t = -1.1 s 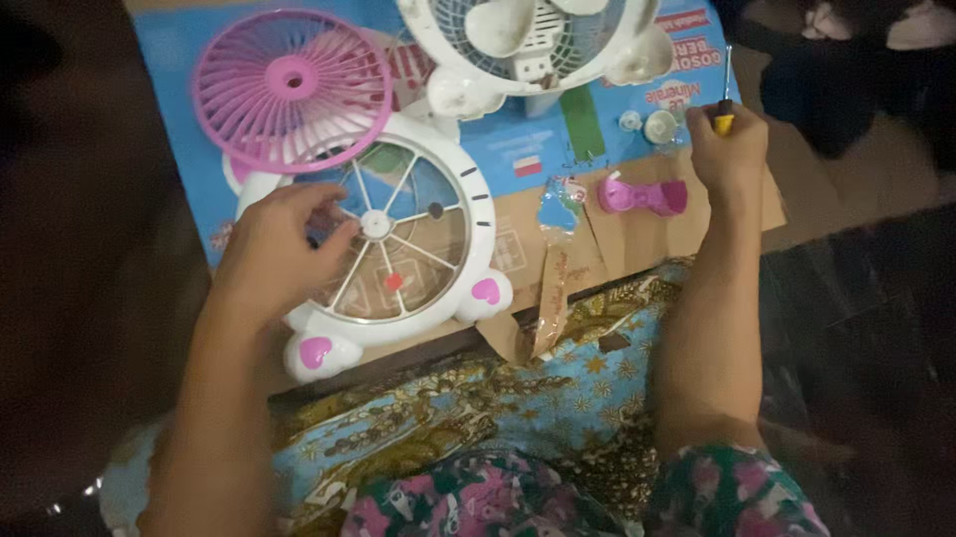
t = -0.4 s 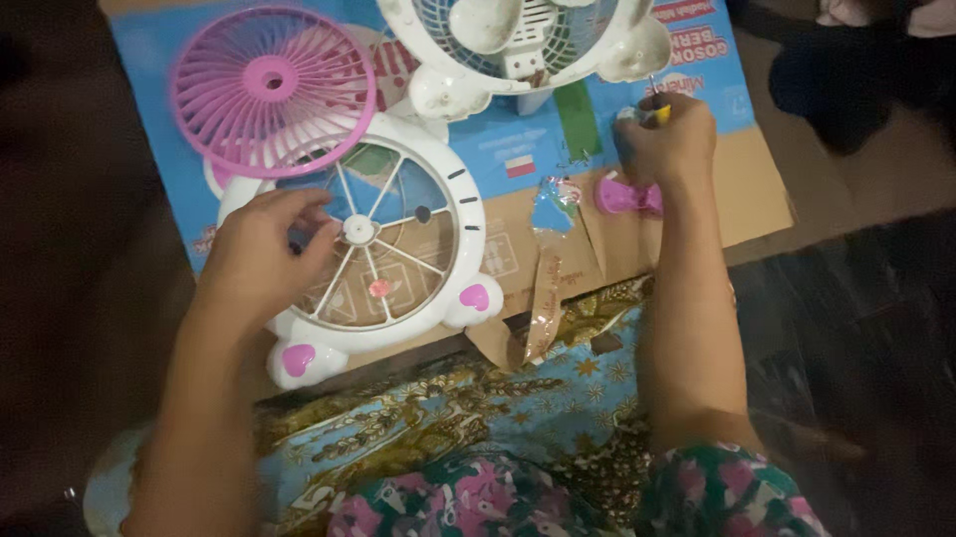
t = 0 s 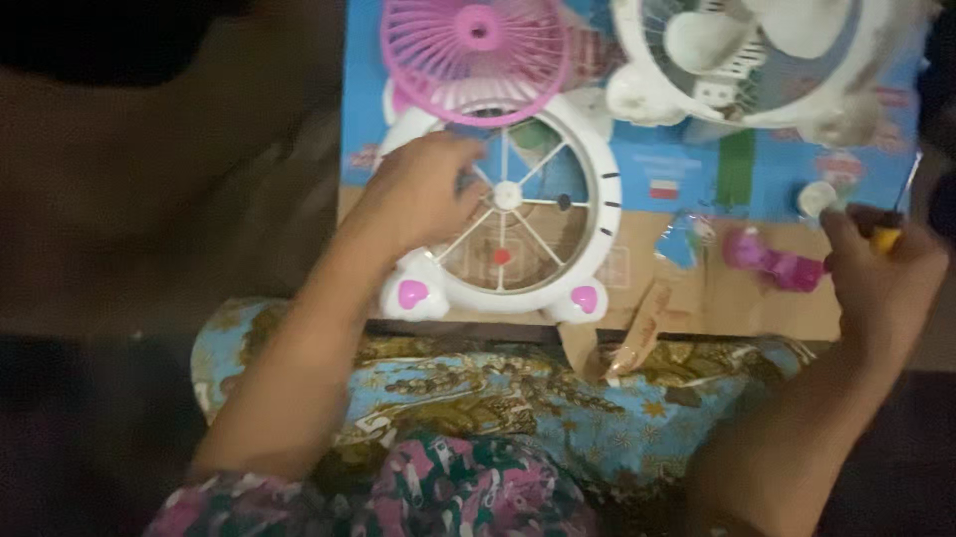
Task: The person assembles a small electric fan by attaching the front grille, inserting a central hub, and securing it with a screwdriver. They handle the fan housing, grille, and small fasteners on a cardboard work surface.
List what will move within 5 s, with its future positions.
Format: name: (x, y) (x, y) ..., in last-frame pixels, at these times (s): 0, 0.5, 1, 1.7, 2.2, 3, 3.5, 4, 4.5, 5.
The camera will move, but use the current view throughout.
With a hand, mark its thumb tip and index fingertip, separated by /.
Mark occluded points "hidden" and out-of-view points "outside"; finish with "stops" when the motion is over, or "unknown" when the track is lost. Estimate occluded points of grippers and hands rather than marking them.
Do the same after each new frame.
yellow-handled screwdriver: (892, 224) (549, 170) (537, 172) (535, 177) (547, 181) (541, 180) (542, 184) (536, 182) (604, 171) (687, 194)
small white round hub cap: (508, 195) hidden hidden hidden hidden hidden hidden hidden (513, 183) (510, 158)
small translucent plastic hub piece: (693, 174) (519, 177) (509, 185) (504, 178) (504, 182) (501, 182) (506, 183) (500, 183) (564, 161) (595, 169)
left hand: (482, 191)/(480, 156) (477, 188)/(468, 170) (465, 192)/(472, 182) (504, 189)/(506, 173) (502, 197)/(509, 165) (501, 204)/(503, 167) (506, 201)/(500, 169) (501, 197)/(498, 172) (507, 204)/(506, 176) (510, 185)/(510, 149)
right hand: (825, 209)/(838, 208) (522, 184)/(531, 181) (517, 185)/(534, 177) (517, 194)/(528, 167) (520, 195)/(530, 176) (517, 190)/(526, 170) (515, 200)/(525, 167) (517, 192)/(522, 170) (575, 169)/(579, 161) (668, 192)/(680, 186)

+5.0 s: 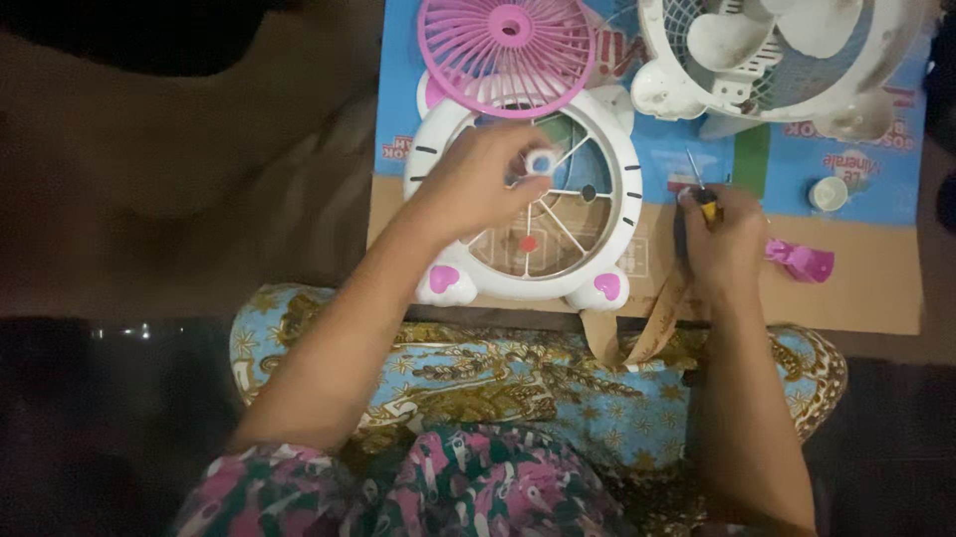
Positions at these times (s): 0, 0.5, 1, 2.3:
yellow-handled screwdriver: (705, 198) (621, 105) (578, 63) (602, 220)
round pink fan grille: (508, 31) (508, 31) (503, 18) (537, 184)
small white round hub cap: (539, 161) (449, 68) (439, 63) hidden
small translucent plastic hub piece: (622, 172) (650, 181) (677, 189) (677, 189)
left hand: (544, 185)/(544, 151) (435, 45)/(452, 74) (425, 30)/(442, 65) (491, 161)/(478, 175)
right hand: (687, 197)/(698, 192) (600, 110)/(617, 115) (542, 66)/(579, 37) (573, 226)/(597, 208)

